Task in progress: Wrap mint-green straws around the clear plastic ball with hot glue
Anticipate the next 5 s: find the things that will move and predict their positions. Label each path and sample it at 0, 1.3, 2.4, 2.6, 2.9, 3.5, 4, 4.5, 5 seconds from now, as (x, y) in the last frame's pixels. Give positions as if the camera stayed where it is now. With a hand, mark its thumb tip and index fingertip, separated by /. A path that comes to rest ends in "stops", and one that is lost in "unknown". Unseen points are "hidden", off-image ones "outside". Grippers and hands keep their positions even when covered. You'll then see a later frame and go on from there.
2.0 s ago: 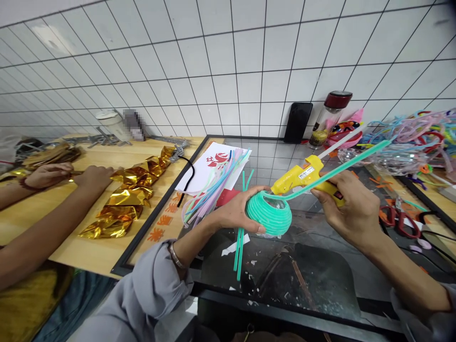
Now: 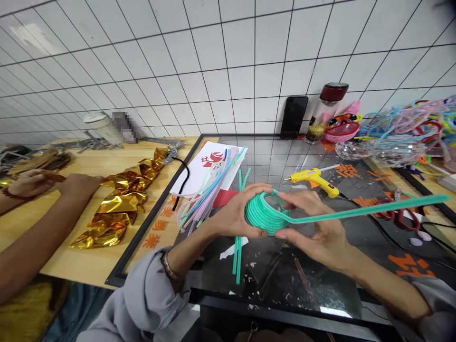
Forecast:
pair of mint-green straws: (363, 211) (342, 180) (348, 194) (347, 197) stops
left hand: (267, 238)/(275, 193) (269, 243)/(278, 196) (274, 240)/(277, 196) (261, 201)/(275, 197) stops
right hand: (276, 229)/(276, 197) (283, 214)/(281, 218) (283, 215)/(281, 221) stops

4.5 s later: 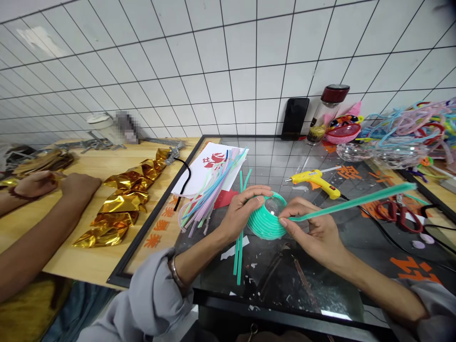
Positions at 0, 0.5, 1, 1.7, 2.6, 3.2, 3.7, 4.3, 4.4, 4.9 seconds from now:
pair of mint-green straws: (351, 203) (349, 201) (349, 199) (345, 198) (347, 196) (334, 182) (371, 229) (375, 235) (375, 247) (373, 258)
left hand: (263, 200)/(273, 198) (263, 199)/(272, 197) (263, 201)/(273, 197) (263, 197)/(273, 196) (265, 205)/(274, 196) (263, 205)/(273, 196) (263, 205)/(273, 195) (266, 205)/(270, 185) (268, 206)/(269, 182) (269, 210)/(273, 186)
right hand: (281, 217)/(280, 224) (281, 217)/(279, 224) (281, 216)/(280, 223) (281, 215)/(281, 222) (281, 217)/(282, 220) (288, 212)/(290, 213) (283, 218)/(281, 205) (284, 212)/(267, 198) (284, 213)/(266, 202) (282, 213)/(266, 209)

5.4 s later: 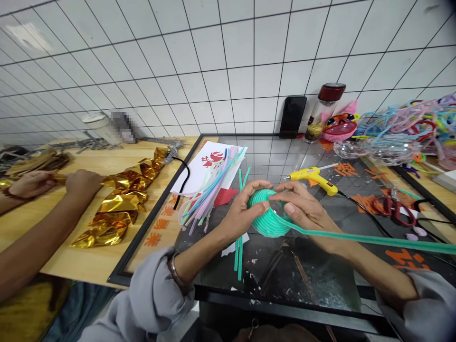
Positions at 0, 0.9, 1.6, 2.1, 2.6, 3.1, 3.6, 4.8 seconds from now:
pair of mint-green straws: (372, 240) (374, 244) (375, 243) (375, 232) (375, 225) (374, 216) (370, 221) (348, 176)
left hand: (269, 205)/(271, 187) (269, 205)/(271, 188) (269, 205)/(270, 198) (269, 204)/(270, 200) (281, 243)/(272, 199) (280, 242)/(277, 196) (272, 233)/(277, 193) (279, 234)/(278, 194)
right hand: (285, 207)/(268, 202) (284, 201)/(267, 196) (284, 201)/(266, 188) (284, 200)/(265, 186) (286, 200)/(267, 187) (285, 200)/(268, 187) (284, 209)/(276, 185) (288, 207)/(282, 205)

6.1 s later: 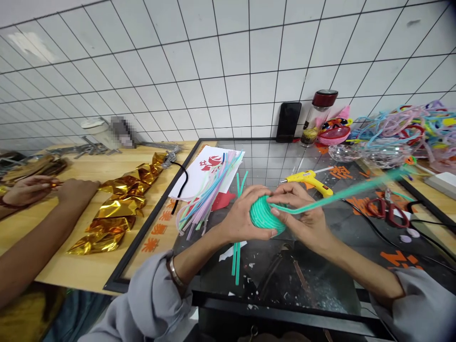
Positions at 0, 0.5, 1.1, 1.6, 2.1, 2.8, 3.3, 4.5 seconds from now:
clear plastic ball wrapped in mint-green coils: (268, 215) (276, 203) (279, 203) (272, 202) (272, 200) (272, 200) (273, 203) (272, 205)
pair of mint-green straws: (346, 193) (357, 215) (343, 174) (330, 176) (319, 157) (320, 161) stops
left hand: (276, 235)/(274, 195) (283, 220)/(283, 186) (285, 218)/(280, 186) (280, 214)/(272, 183) (279, 211)/(271, 182) (279, 211)/(273, 182) (278, 212)/(273, 183) (277, 215)/(273, 184)
right hand: (272, 210)/(266, 201) (284, 194)/(278, 186) (308, 180)/(300, 179) (304, 185)/(310, 185) (311, 182)/(316, 175) (309, 181)/(319, 171) (307, 181)/(317, 171) (311, 181)/(316, 172)

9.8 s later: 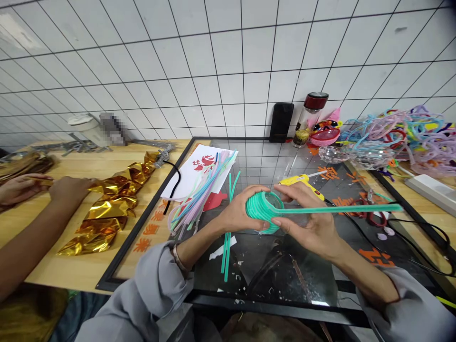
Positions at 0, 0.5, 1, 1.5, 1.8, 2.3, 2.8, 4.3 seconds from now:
pair of mint-green straws: (338, 209) (326, 176) (319, 184) (317, 191) stops
left hand: (269, 228)/(270, 192) (269, 229)/(271, 193) (267, 229)/(270, 194) (268, 229)/(271, 194) (271, 233)/(270, 193) (271, 231)/(272, 194) (271, 231)/(268, 196) (271, 233)/(264, 201)
right hand: (274, 213)/(274, 188) (282, 202)/(280, 205) (279, 206)/(280, 209) (278, 209)/(278, 214) stops

